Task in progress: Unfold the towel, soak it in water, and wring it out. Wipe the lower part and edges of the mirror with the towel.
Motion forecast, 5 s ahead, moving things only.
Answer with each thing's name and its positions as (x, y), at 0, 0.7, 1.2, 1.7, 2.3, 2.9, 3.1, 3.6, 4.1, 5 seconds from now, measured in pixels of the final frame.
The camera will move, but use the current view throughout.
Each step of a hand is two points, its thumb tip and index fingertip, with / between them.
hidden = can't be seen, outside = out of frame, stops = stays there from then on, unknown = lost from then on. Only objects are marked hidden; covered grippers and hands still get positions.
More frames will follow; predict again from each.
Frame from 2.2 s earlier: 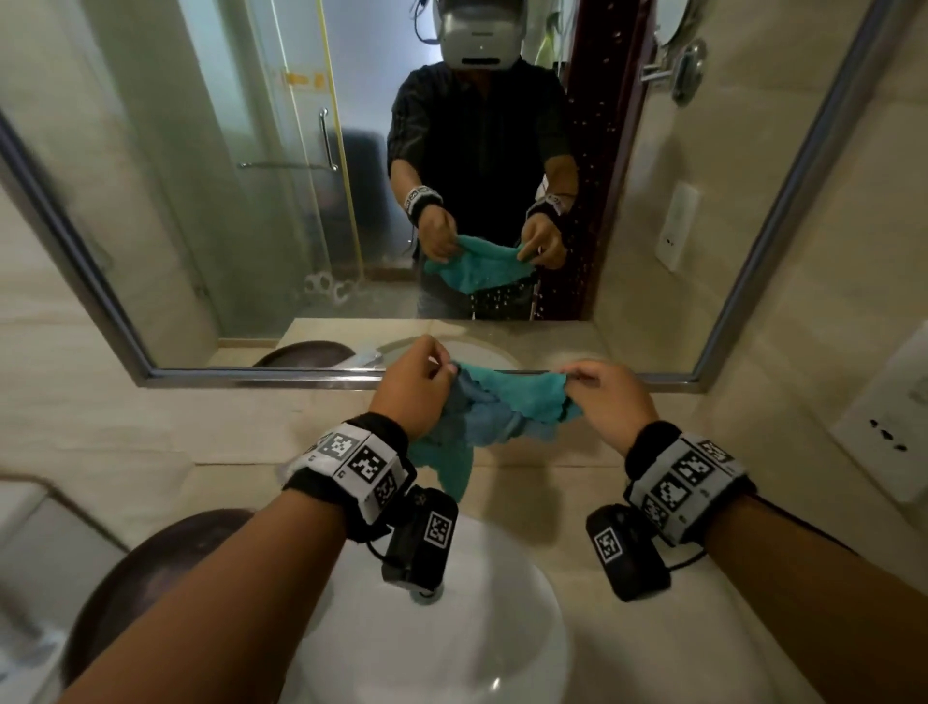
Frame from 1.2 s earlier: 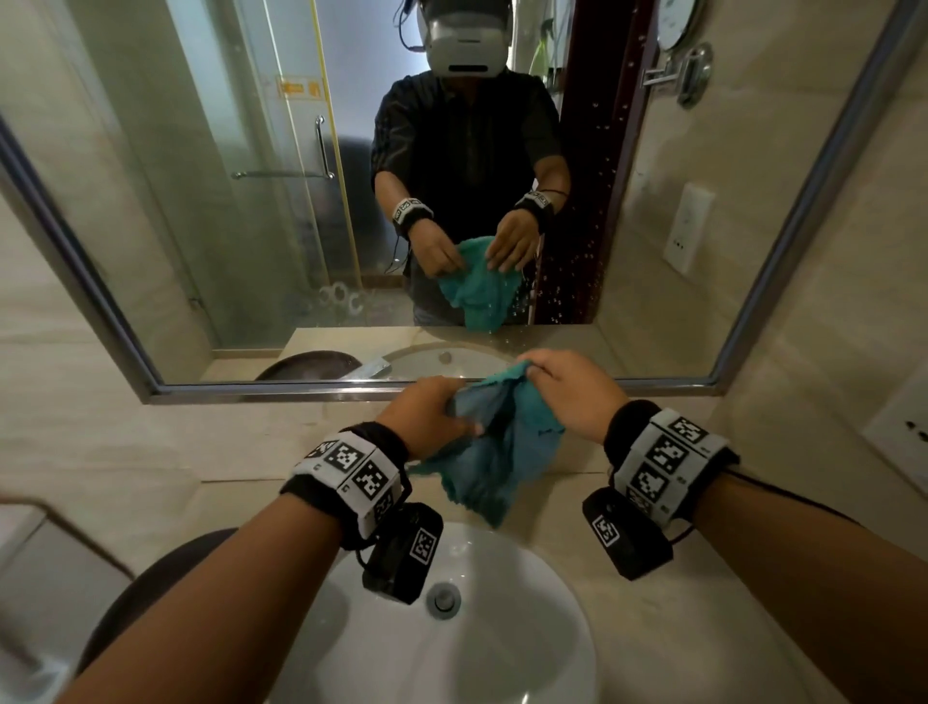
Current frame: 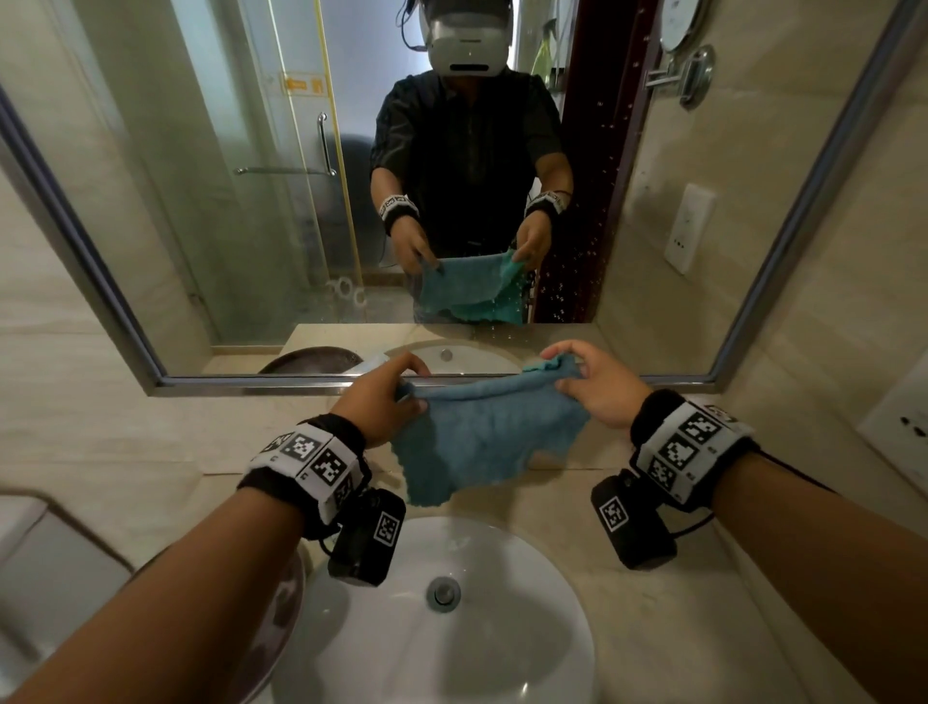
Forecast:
blue and teal towel: (486, 430) (486, 420) (496, 418) (507, 415) (487, 413) (474, 368) (468, 362) (502, 257) (486, 241) (452, 250)
left hand: (426, 397)/(426, 372) (433, 393)/(418, 394) (488, 421)/(506, 400) (488, 404)/(470, 344) (466, 392)/(466, 369) (470, 378)/(468, 338) (468, 376)/(463, 337) (448, 345)/(438, 273) (435, 362)/(432, 282) (426, 351)/(406, 279)
right hand: (553, 387)/(538, 362) (546, 388)/(565, 405) (482, 400)/(481, 389) (517, 373)/(521, 344) (501, 402)/(501, 401) (480, 374)/(480, 354) (465, 368)/(474, 343) (496, 277)/(510, 236) (484, 261)/(478, 243) (453, 270)/(438, 241)

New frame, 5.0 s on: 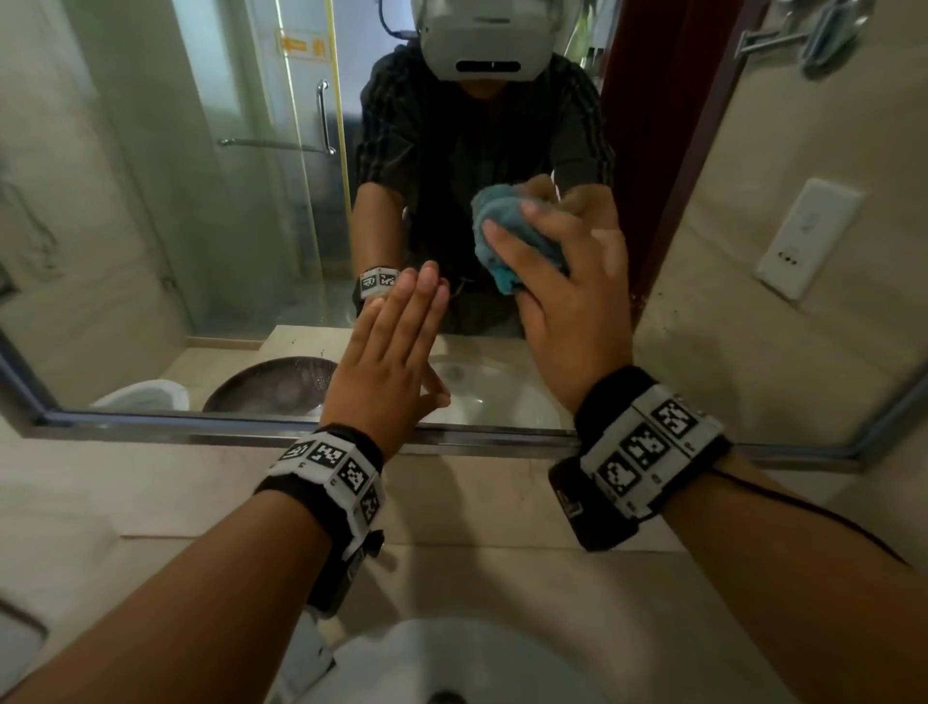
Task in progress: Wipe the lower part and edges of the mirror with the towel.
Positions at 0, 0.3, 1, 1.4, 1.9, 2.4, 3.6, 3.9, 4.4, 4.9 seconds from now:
blue and teal towel: (516, 244) (497, 387) (525, 399) (588, 301) (583, 324) (565, 364) (615, 328) (577, 439) (567, 427) (619, 386)
left hand: (450, 395)/(432, 287) (452, 394)/(433, 286) (441, 408)/(430, 285) (509, 417)/(519, 307) (504, 416)/(509, 309) (509, 417)/(511, 310) (503, 423)/(506, 309) (506, 425)/(505, 310) (507, 427)/(507, 309) (502, 420)/(520, 319)
right hand: (516, 278)/(494, 227) (503, 415)/(477, 379) (527, 435)/(510, 400) (590, 323)/(579, 287) (577, 354)/(559, 323) (558, 392)/(550, 357) (605, 354)/(597, 321) (584, 487)/(569, 447) (571, 468)/(564, 425) (606, 413)/(601, 381)

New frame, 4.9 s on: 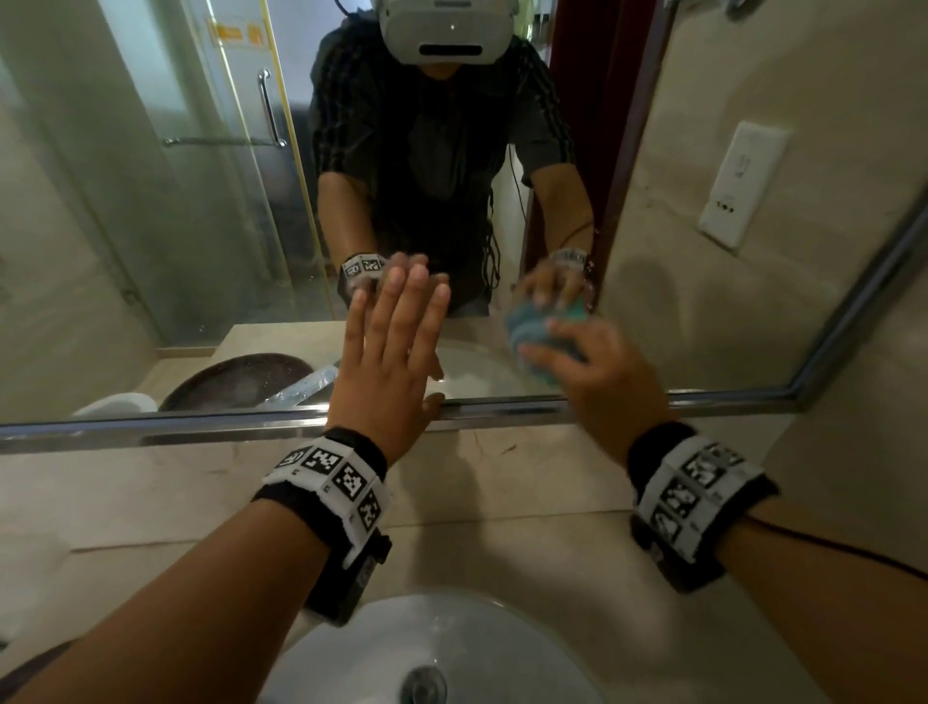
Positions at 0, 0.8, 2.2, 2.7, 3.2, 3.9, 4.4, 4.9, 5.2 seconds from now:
blue and teal towel: (545, 345) (556, 404) (645, 330) (603, 380) (597, 390) (674, 380) (657, 390) (726, 386) (695, 388)
left hand: (436, 393)/(434, 285) (490, 400)/(489, 294) (485, 402)/(487, 295) (485, 402)/(487, 295) (482, 404)/(486, 296) (558, 407)/(584, 313) (564, 406)/(580, 310) stops
right hand: (536, 375)/(528, 342) (564, 438)/(542, 409) (641, 351)/(650, 314) (596, 414)/(601, 375) (590, 427)/(601, 390) (667, 413)/(678, 373) (626, 402)/(626, 383) (690, 390)/(709, 377) (668, 411)/(668, 395)

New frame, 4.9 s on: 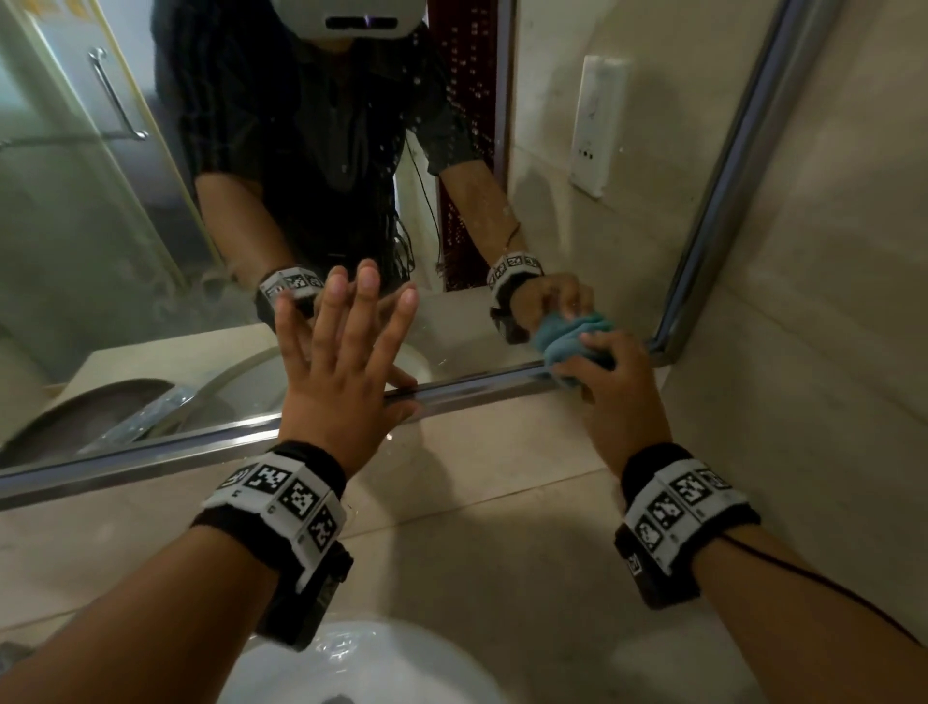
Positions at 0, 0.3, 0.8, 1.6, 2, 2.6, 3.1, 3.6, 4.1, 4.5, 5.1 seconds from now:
blue and teal towel: (577, 351) (548, 357) (640, 331) (539, 279) (490, 293) (423, 291) (434, 380) (477, 367) (517, 356) (549, 346) (609, 332)
left hand: (416, 399)/(398, 288) (416, 402)/(396, 290) (419, 402)/(393, 292) (378, 394)/(377, 289) (376, 397)/(339, 274) (378, 394)/(339, 274) (380, 390)/(339, 275) (377, 395)/(341, 275) (419, 382)/(414, 259) (438, 378)/(413, 248) (443, 380)/(413, 245)
right hand: (544, 361)/(559, 344) (526, 387)/(520, 370) (644, 358)/(631, 337) (531, 306)/(530, 266) (497, 330)/(467, 279) (427, 331)/(398, 286) (427, 419)/(410, 381) (478, 409)/(452, 386) (514, 396)/(499, 369) (533, 370)/(526, 341) (617, 357)/(596, 342)

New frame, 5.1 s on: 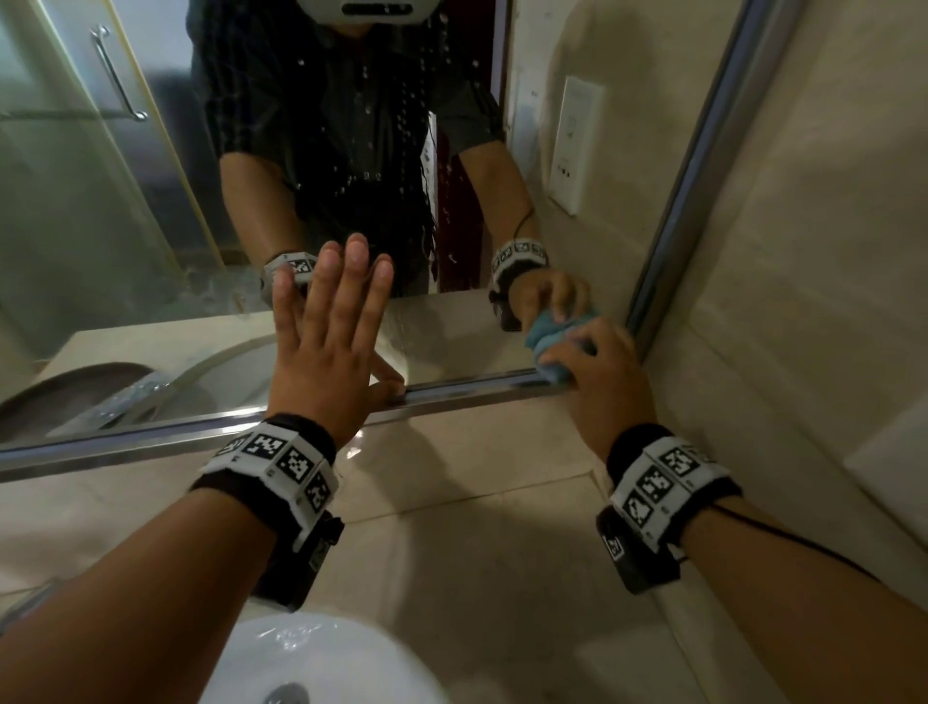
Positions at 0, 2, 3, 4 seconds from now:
blue and teal towel: (566, 350) (490, 344) (434, 326) (386, 255)
left hand: (402, 387)/(371, 258) (398, 390)/(370, 262) (389, 395)/(364, 267) (299, 303)/(199, 99)
right hand: (572, 374)/(552, 360) (484, 370)/(475, 340) (402, 354)/(410, 322) (384, 301)/(359, 276)

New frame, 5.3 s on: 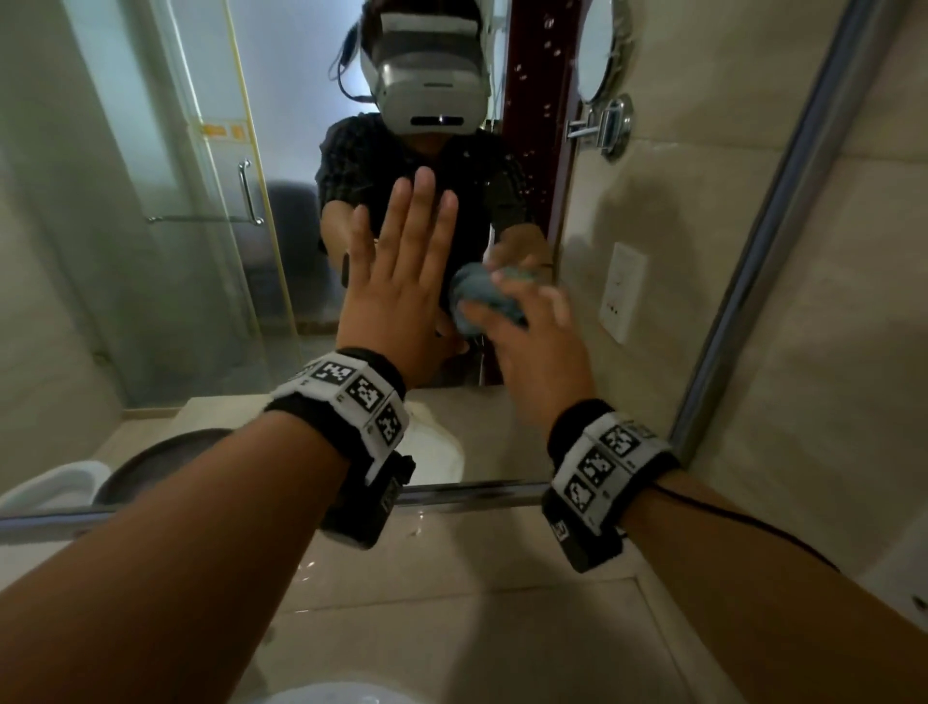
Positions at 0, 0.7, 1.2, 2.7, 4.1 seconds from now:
blue and teal towel: (489, 300) (541, 288) (641, 264) (640, 358) (550, 329)
left hand: (470, 321)/(440, 204) (468, 351)/(438, 209) (464, 358)/(437, 208) (461, 361)/(435, 210) (466, 351)/(433, 212)
right hand: (490, 329)/(466, 300) (535, 313)/(522, 281) (622, 276)/(639, 240) (601, 376)/(619, 345) (571, 377)/(527, 320)

